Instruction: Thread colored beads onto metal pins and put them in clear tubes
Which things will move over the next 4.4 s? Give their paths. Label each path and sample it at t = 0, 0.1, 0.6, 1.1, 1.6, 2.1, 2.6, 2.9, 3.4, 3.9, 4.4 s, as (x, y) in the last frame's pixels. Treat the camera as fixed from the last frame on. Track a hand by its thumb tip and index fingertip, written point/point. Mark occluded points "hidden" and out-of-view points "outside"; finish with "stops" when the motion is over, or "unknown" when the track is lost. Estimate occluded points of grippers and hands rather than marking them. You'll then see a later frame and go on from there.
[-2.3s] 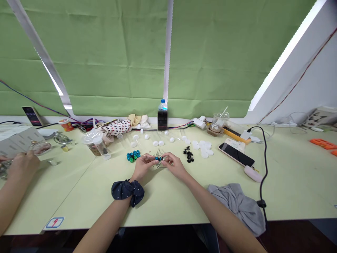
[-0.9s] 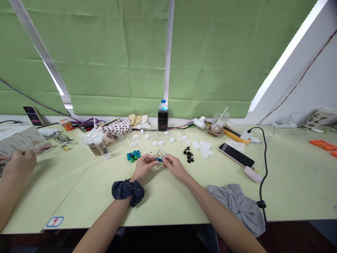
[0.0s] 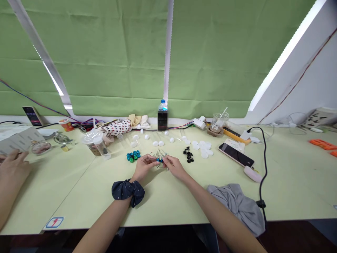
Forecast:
metal pin with blue beads: (160, 160) (159, 160) (159, 159) (159, 160) (159, 160) (156, 161) (161, 163) (162, 161) (163, 160) (166, 153) (161, 157)
clear plastic tube: (121, 138) (121, 138) (121, 138) (121, 138) (121, 138) (121, 138) (121, 138) (121, 138) (121, 138) (134, 141) (151, 158)
left hand: (159, 163)/(156, 160) (159, 163)/(156, 160) (159, 163)/(156, 160) (159, 163)/(156, 160) (159, 163)/(156, 160) (159, 162)/(157, 160) (164, 165)/(165, 163) (139, 149)/(144, 145) (126, 145)/(131, 144) (142, 147)/(145, 139) (158, 163)/(160, 153)
right hand: (164, 158)/(163, 164) (164, 158)/(162, 163) (163, 160)/(162, 160) (163, 159)/(163, 164) (163, 160)/(162, 162) (163, 161)/(164, 152) (169, 154)/(166, 155) (170, 152)/(167, 153) (172, 151)/(168, 153) (178, 147)/(173, 147) (175, 149)/(168, 149)

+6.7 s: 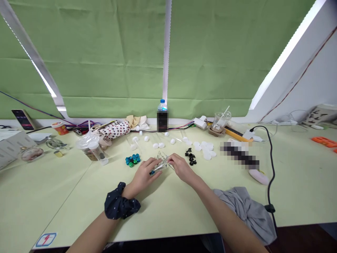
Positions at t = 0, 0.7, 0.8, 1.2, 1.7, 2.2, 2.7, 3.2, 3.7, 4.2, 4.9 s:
clear plastic tube: (158, 167) (161, 165) (160, 164) (154, 167) (151, 171) (151, 166) (157, 167) (158, 167) (158, 168) (158, 167) (156, 165)
white screw cap: hidden hidden hidden (212, 153) (210, 153) (186, 142) (166, 159) (164, 163) (164, 164) (163, 164) (162, 160)
left hand: (161, 171)/(164, 162) (162, 171)/(165, 159) (159, 168)/(164, 157) (156, 165)/(160, 155) (154, 164)/(156, 159) (156, 165)/(157, 162) (162, 171)/(161, 163) (162, 171)/(161, 164) (163, 172)/(162, 163) (162, 172)/(161, 163) (160, 167)/(158, 159)
right hand: (171, 162)/(168, 165) (171, 157)/(170, 158) (177, 154)/(176, 154) (209, 156)/(208, 154) (207, 159)/(208, 156) (187, 147)/(187, 141) (169, 162)/(170, 158) (166, 167)/(162, 158) (165, 168)/(163, 160) (164, 168)/(162, 161) (166, 163)/(163, 154)

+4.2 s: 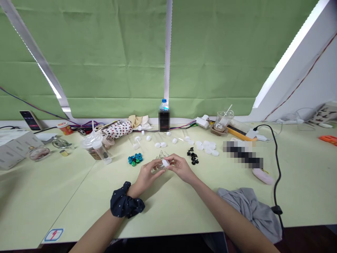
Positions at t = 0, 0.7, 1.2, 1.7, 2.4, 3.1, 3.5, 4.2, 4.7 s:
clear plastic tube: (160, 167) (158, 164) (93, 160) (96, 161) stops
white screw cap: (165, 163) (164, 159) (86, 153) (90, 153) stops
left hand: (164, 171)/(163, 162) (162, 166)/(160, 158) (98, 156)/(85, 152) (100, 157)/(86, 152) (126, 159)/(126, 152) (133, 155)/(134, 155) (135, 155)/(135, 155) (138, 156)/(137, 153) (138, 159)/(137, 157)
right hand: (166, 167)/(164, 160) (168, 162)/(165, 153) (168, 159)/(165, 162) (169, 159)/(165, 162) (168, 158)/(166, 163) (168, 152)/(166, 156) (169, 152)/(167, 156) (170, 157)/(169, 157) (159, 166)/(158, 163)

